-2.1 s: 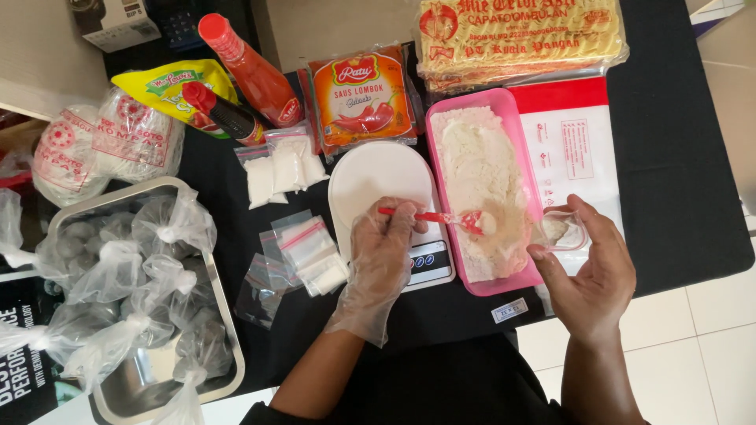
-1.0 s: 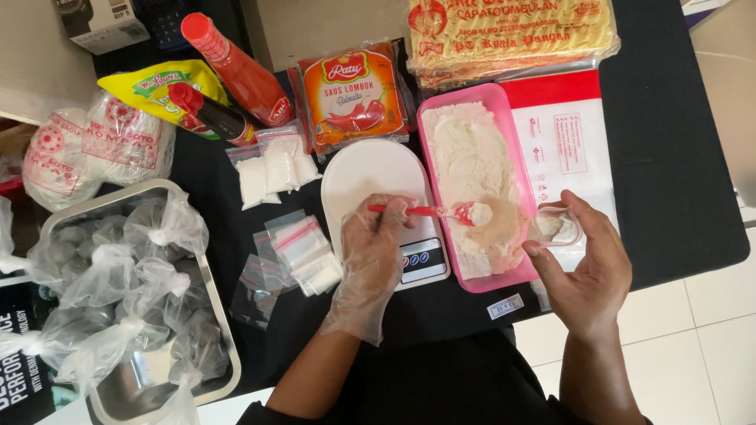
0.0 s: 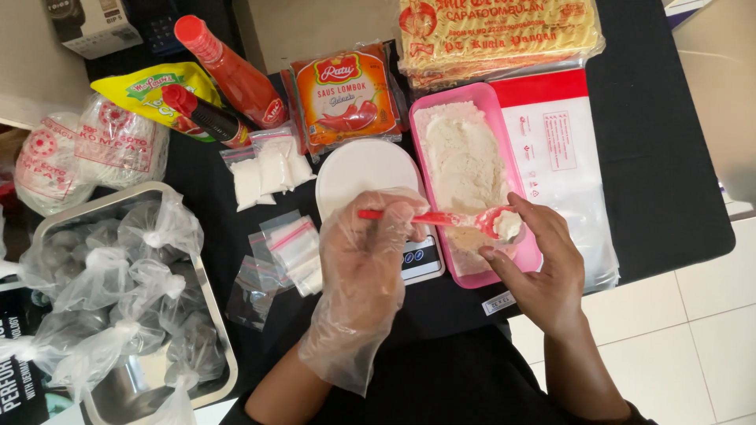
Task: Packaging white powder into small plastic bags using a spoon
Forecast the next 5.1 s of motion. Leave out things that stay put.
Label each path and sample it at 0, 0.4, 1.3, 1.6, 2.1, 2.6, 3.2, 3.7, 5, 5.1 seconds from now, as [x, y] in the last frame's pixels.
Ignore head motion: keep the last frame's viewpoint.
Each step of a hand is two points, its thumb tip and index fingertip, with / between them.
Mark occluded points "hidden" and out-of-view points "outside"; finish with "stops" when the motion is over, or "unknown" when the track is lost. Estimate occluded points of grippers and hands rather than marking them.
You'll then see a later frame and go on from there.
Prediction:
red plastic spoon: [442, 218] [489, 252] [443, 200] [430, 205] [428, 210] [422, 210] [440, 224] [485, 248] [445, 216] [444, 215]
small zip bag of white powder: [508, 231] [509, 239] [551, 217] [546, 215] [544, 217] [540, 218] [498, 229] [499, 239] [544, 224] [545, 225]
left hand: [407, 199]/[423, 207] [455, 300]/[484, 275] [430, 197]/[441, 194] [405, 190]/[420, 193] [401, 195]/[415, 200] [387, 197]/[400, 197] [414, 221]/[433, 220] [454, 290]/[482, 271] [440, 217]/[444, 216] [430, 212]/[441, 212]
right hand: [482, 249]/[517, 200] [492, 248]/[515, 197] [526, 230]/[566, 189] [521, 230]/[560, 189] [521, 233]/[559, 191] [515, 234]/[551, 192] [477, 244]/[506, 198] [471, 241]/[501, 199] [515, 234]/[562, 193] [516, 234]/[560, 194]

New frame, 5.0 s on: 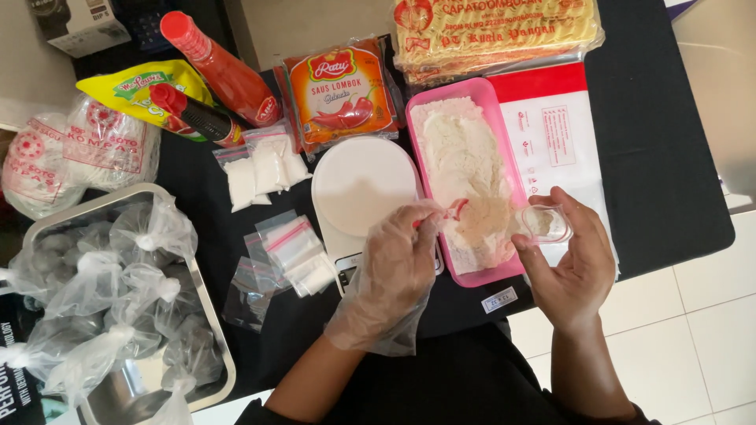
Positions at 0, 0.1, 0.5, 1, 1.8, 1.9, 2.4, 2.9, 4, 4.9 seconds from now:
red plastic spoon: [442, 215] [441, 214] [420, 207] [408, 206] [475, 241] [476, 242] [430, 203] [438, 203] stops
small zip bag of white powder: [542, 222] [543, 222] [534, 222] [503, 223] [498, 233] [498, 234] [519, 223] [485, 231] [364, 218] [360, 192]
left hand: [436, 216]/[440, 214] [426, 211]/[438, 210] [387, 190]/[400, 191] [358, 183]/[373, 190] [438, 280]/[474, 264] [441, 288]/[474, 267] [410, 207]/[420, 203] [479, 272]/[457, 233] [337, 233]/[351, 237] [323, 170]/[327, 172]
right hand: [513, 232]/[560, 190] [514, 232]/[558, 191] [509, 232]/[551, 190] [478, 236]/[516, 192] [479, 236]/[503, 190] [472, 236]/[501, 190] [493, 233]/[535, 193] [467, 244]/[500, 207] [465, 251]/[488, 219] [494, 244]/[509, 222]

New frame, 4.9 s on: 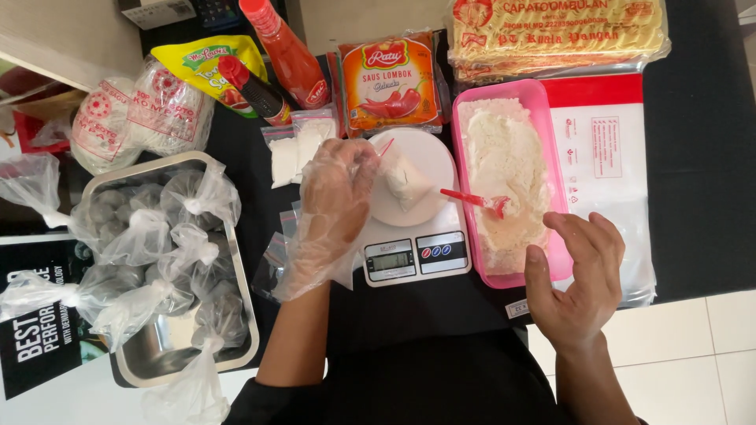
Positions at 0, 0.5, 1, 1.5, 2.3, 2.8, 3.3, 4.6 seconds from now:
small zip bag of white powder: [404, 179] [401, 174] [387, 174] [398, 174] [380, 168] [384, 257] [403, 254] [583, 267]
left hand: [370, 154]/[372, 157] [364, 149]/[368, 146] [294, 159]/[286, 142] [374, 154]/[367, 142] [353, 179]/[370, 174] [357, 248]/[361, 246] [393, 282]/[393, 247] [480, 194]/[484, 188]
right hand: [535, 244]/[554, 223] [533, 241]/[551, 220] [596, 233]/[618, 210] [570, 244]/[594, 220] [555, 239]/[569, 216] [401, 290]/[385, 243] [410, 282]/[407, 237] [548, 281]/[585, 219]

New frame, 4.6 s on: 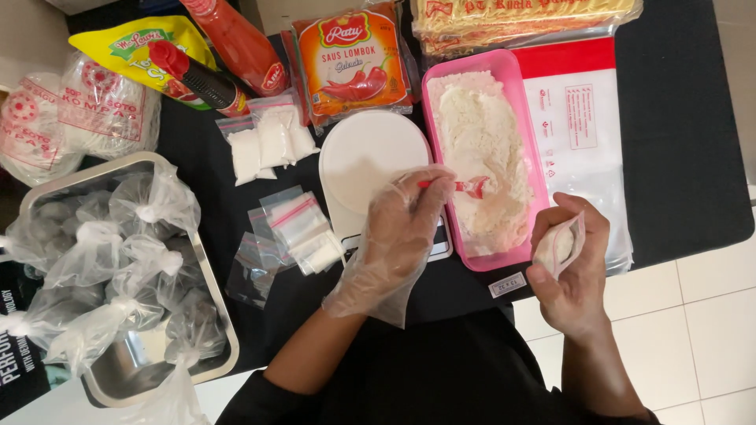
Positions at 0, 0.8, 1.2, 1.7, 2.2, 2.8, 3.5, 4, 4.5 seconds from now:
red plastic spoon: [456, 187] [429, 186] [419, 190] [440, 208] [494, 244] [437, 211] [442, 158] stops
small zip bag of white powder: [559, 246] [539, 227] [529, 226] [507, 233] [509, 231] [532, 216] [486, 211] [388, 200] [366, 243]
left hand: [451, 180]/[455, 173] [392, 176]/[406, 175] [362, 174]/[383, 178] [393, 190]/[414, 194] [454, 279]/[476, 260] [390, 232]/[410, 225] [481, 276]/[437, 204] [340, 222]/[344, 212] [314, 278]/[323, 276]
right hand: [525, 264]/[558, 198] [508, 246]/[552, 190] [500, 244]/[540, 189] [481, 245]/[520, 190] [485, 245]/[526, 191] [494, 224]/[550, 182] [443, 228]/[499, 174] [387, 237]/[393, 160] [407, 246]/[396, 232]

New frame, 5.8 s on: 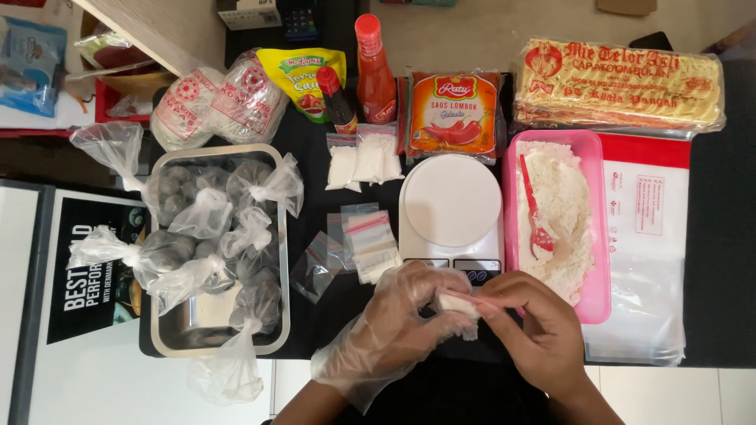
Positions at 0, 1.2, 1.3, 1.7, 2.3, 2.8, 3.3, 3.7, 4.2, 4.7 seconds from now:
small zip bag of white powder: [458, 306] [340, 155] [341, 157] [341, 163] stops
left hand: [475, 318]/[472, 294] [342, 170]/[320, 151] [347, 169]/[316, 152] [335, 189]/[321, 160] [360, 232]/[353, 224] [357, 222]/[349, 228] [361, 223]/[349, 233] [366, 236]/[347, 226] [353, 228]/[359, 215] [343, 239]/[359, 218]
right hand: [484, 306]/[482, 306] [570, 284]/[554, 263] [569, 283]/[553, 262] [567, 276]/[550, 259] [544, 275]/[529, 263] [499, 279]/[485, 268] [445, 297]/[433, 286] [434, 295]/[422, 280] [435, 286]/[424, 274] [438, 285]/[427, 272]

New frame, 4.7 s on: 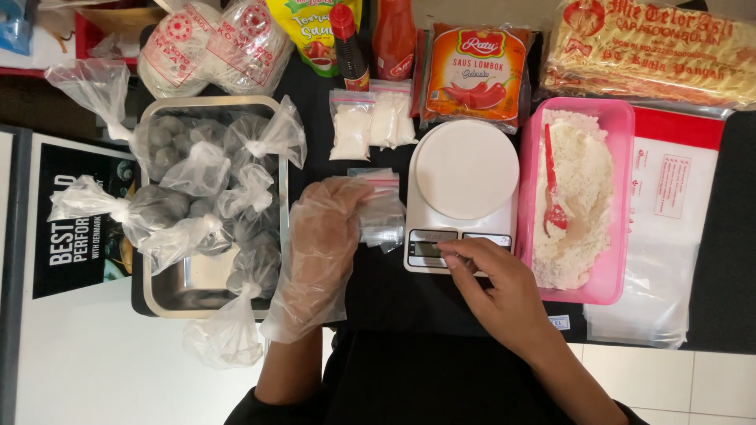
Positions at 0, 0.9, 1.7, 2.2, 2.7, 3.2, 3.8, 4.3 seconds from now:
small empty zip bag: [379, 209] [467, 234] [468, 244] [479, 258] [499, 259] [493, 271] stops
left hand: [351, 208]/[369, 187] [365, 187]/[363, 186] [470, 243]/[467, 238] [488, 254]/[494, 241] [487, 250]/[509, 262] [491, 254]/[488, 267] [508, 288]/[498, 254] [474, 251]/[479, 246]
right hand: [451, 261]/[441, 248] [501, 223]/[486, 217] [489, 257]/[482, 261] [508, 254]/[491, 262] [492, 268]/[493, 266] [490, 273]/[494, 274] [506, 258]/[510, 263] [496, 289]/[493, 259]

